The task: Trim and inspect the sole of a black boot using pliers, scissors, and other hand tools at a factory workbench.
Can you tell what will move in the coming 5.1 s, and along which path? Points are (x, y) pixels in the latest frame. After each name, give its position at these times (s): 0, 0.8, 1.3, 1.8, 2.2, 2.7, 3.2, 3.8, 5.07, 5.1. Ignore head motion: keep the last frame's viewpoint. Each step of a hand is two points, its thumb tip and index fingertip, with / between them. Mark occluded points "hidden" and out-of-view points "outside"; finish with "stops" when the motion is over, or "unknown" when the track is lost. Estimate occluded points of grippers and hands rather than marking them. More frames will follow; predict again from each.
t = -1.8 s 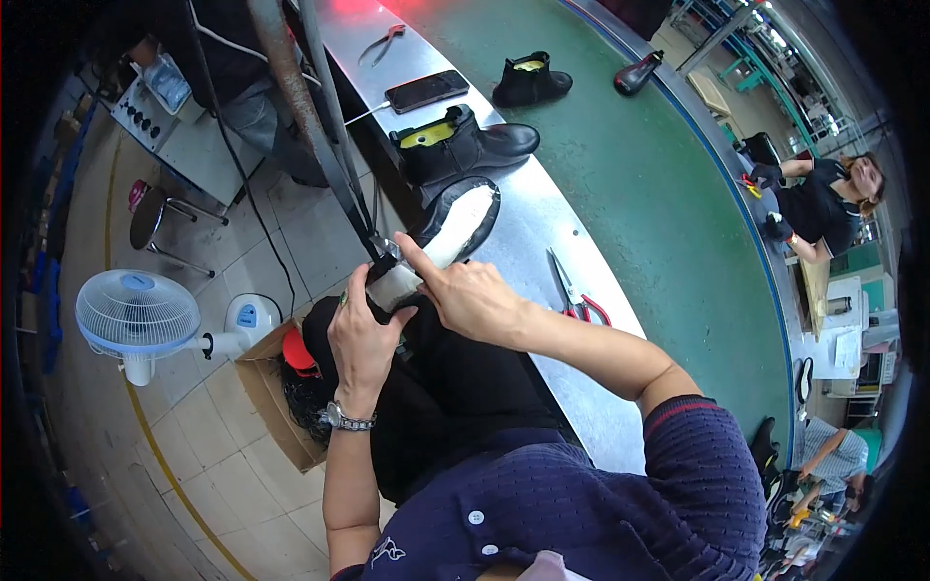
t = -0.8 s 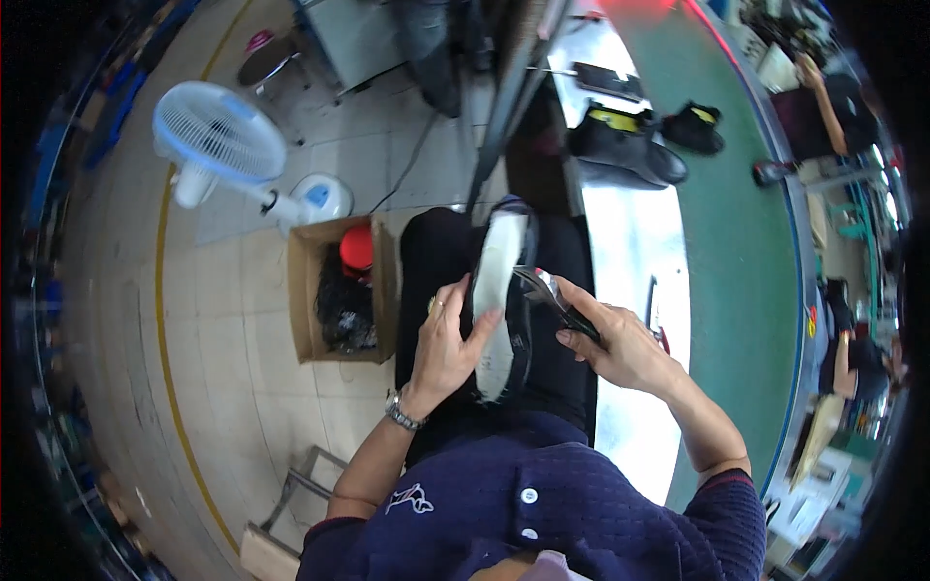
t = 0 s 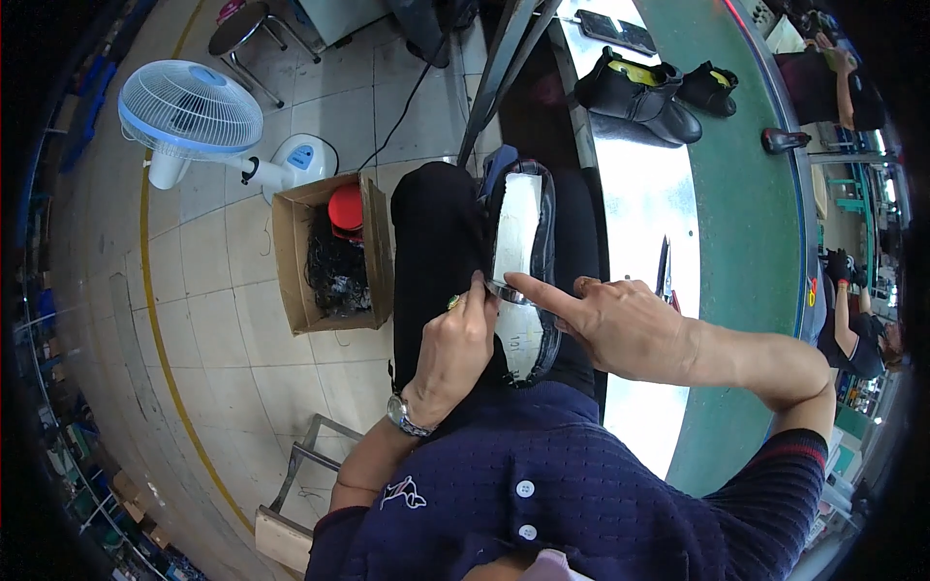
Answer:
black ankle boot: (522, 269) (522, 270) (517, 273) (509, 270) (515, 270) (518, 267) (520, 266) (518, 263) (477, 263) (490, 267)
green-handled lasting pliers: (511, 293) (534, 276) (505, 199) (496, 224) (474, 248) (468, 251) (461, 295) (473, 323) (606, 208) (627, 217)
left hand: (494, 303)/(477, 270) (509, 245)/(511, 222) (510, 245)/(515, 217) (512, 257)/(507, 221) (511, 281)/(504, 237) (494, 285)/(489, 250) (507, 319)/(508, 261) (521, 344)/(521, 305) (452, 282)/(470, 263) (467, 268)/(489, 250)
right hand: (584, 324)/(516, 274) (595, 300)/(536, 251) (547, 225)/(504, 164) (547, 249)/(497, 197) (544, 281)/(486, 240) (553, 283)/(486, 243) (557, 311)/(473, 286) (548, 336)/(472, 340) (607, 268)/(624, 199) (616, 270)/(649, 206)

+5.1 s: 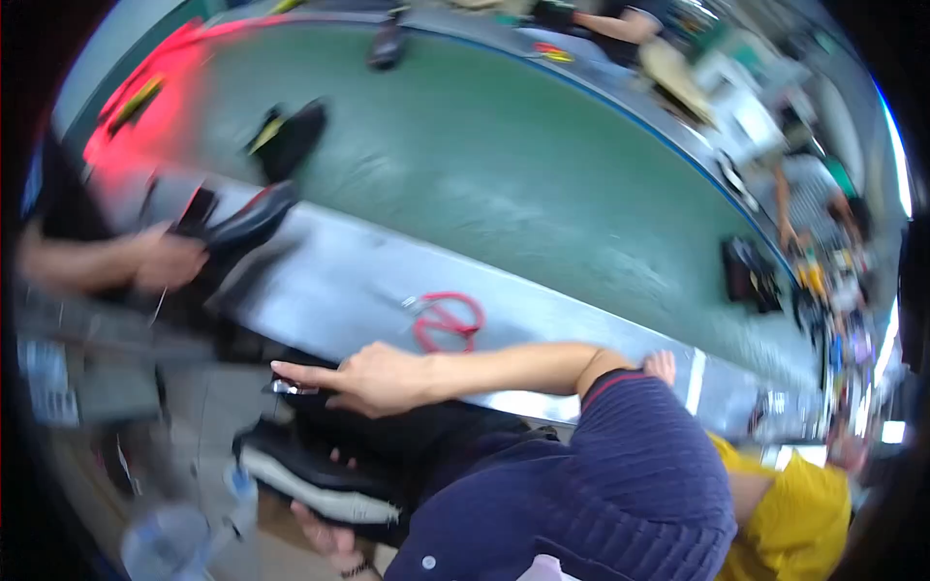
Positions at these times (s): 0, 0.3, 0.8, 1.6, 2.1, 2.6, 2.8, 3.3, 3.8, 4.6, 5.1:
black ankle boot: (320, 476) hidden hidden (335, 454) (349, 482) (370, 483) (361, 482) (372, 481) (354, 473) (342, 428) (323, 419)
green-handled lasting pliers: (295, 388) (399, 331) (375, 333) (408, 442) (433, 456) (436, 452) (444, 453) (449, 452) (425, 454) (392, 345) (401, 351)
left hand: (304, 504)/(314, 462) (332, 380)/(356, 351) (345, 368)/(354, 345) (313, 503)/(299, 444) (336, 463)/(332, 447) (352, 463)/(348, 454) (341, 459)/(342, 451) (354, 462)/(346, 450) (327, 457)/(327, 443) (236, 414)/(304, 382) (229, 446)/(312, 377)
right hand: (344, 402)/(290, 364) (411, 351)/(413, 330) (402, 347)/(402, 342) (367, 452)/(371, 455) (393, 482)/(406, 476) (418, 490)/(421, 456) (412, 489)/(421, 464) (405, 487)/(422, 473) (389, 482)/(405, 470) (405, 357)/(382, 341) (387, 485)/(347, 390)

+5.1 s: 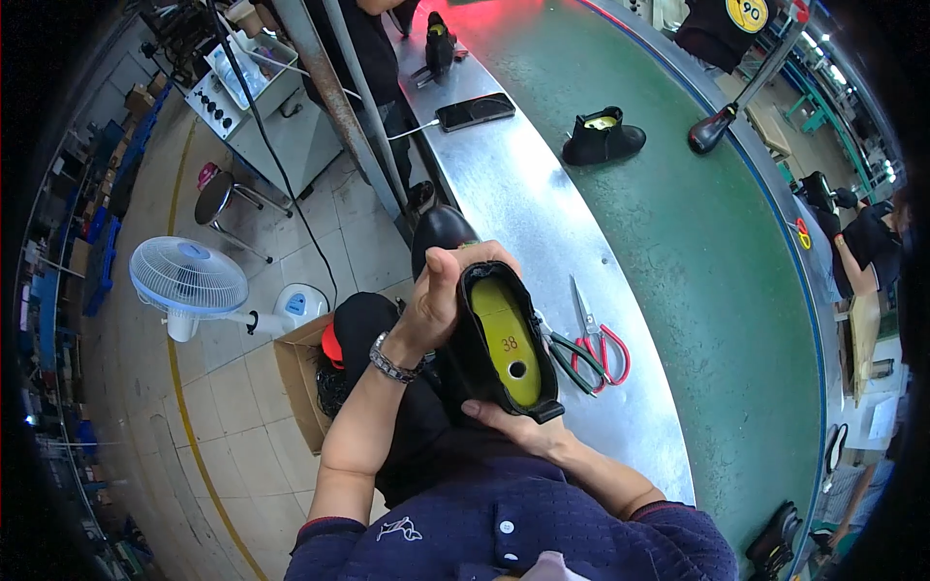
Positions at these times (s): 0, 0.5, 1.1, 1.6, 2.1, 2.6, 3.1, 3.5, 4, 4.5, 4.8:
black ankle boot: (491, 322) (493, 312) (486, 314) (563, 291) (706, 271) (715, 297) stops
black ankle boot: (603, 139) (603, 139) (603, 139) (603, 139) (603, 139) (603, 139) (603, 139) (603, 139) (603, 139) (609, 150) (592, 158)
left hand: (430, 260)/(518, 287) (452, 274)/(441, 198) (480, 265)/(445, 200) (481, 238)/(470, 211) (545, 461)/(589, 455) (658, 395)/(648, 376) (534, 304)/(553, 295) (566, 180)/(587, 151) (558, 127)/(569, 122) (612, 126)/(601, 122) (615, 85)/(603, 80)
right hand: (464, 415)/(506, 324) (486, 421)/(516, 342) (495, 411)/(523, 337) (594, 354)/(610, 319) (732, 291)/(743, 272) (714, 313)/(735, 308) (627, 323)/(625, 338) (612, 322)/(613, 333) (608, 319)/(609, 329) (612, 315)/(611, 323) (615, 314)/(612, 321)

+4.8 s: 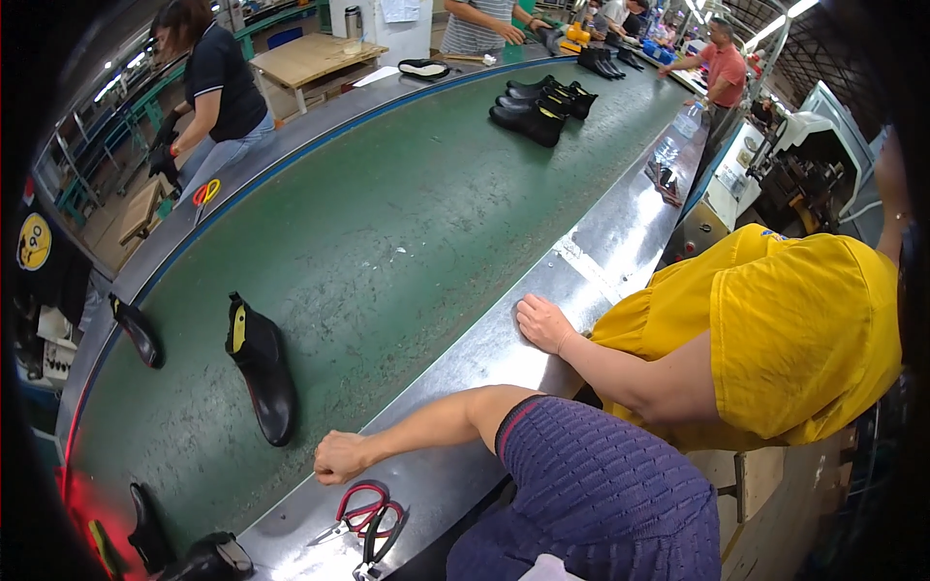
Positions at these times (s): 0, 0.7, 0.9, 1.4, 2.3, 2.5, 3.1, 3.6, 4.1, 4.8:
green-handled lasting pliers: (378, 540) (378, 540) (378, 540) (378, 540) (378, 540) (378, 540) (378, 540) (378, 540) (372, 523) outside
black ankle boot: (211, 561) outside outside outside outside outside outside outside outside outside
left hand: (158, 580)/outside outside outside outside outside outside outside outside outside outside
right hand: (323, 481)/(331, 476) outside outside outside outside outside outside outside (390, 533)/(350, 534) outside

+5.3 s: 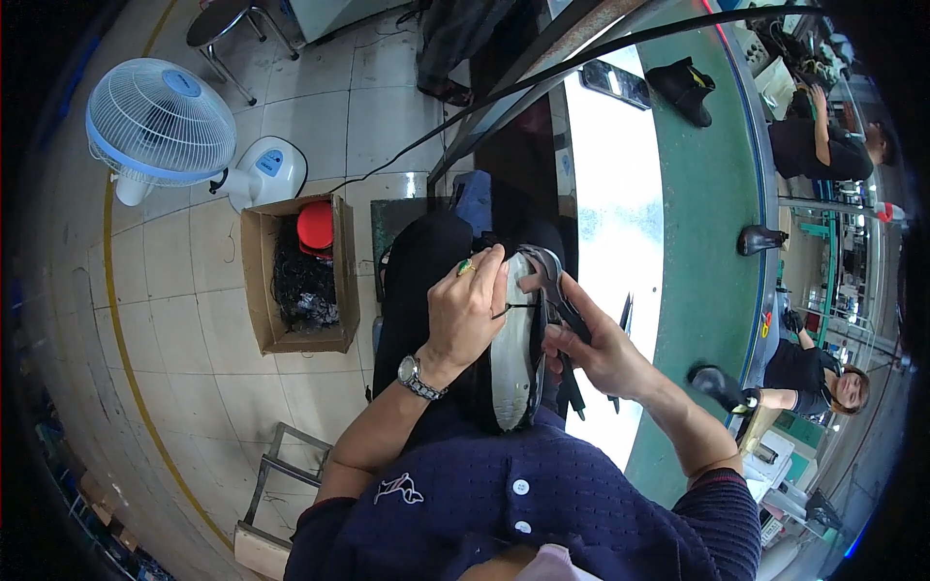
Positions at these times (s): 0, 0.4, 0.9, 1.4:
green-handled lasting pliers: (557, 312) (553, 302) (575, 242) (538, 261)
left hand: (501, 272)/(498, 245) (497, 277)/(499, 252) (482, 286)/(507, 254) (480, 291)/(500, 261)
right hand: (549, 331)/(551, 269) (551, 339)/(557, 276) (572, 290)/(583, 224) (565, 299)/(560, 232)

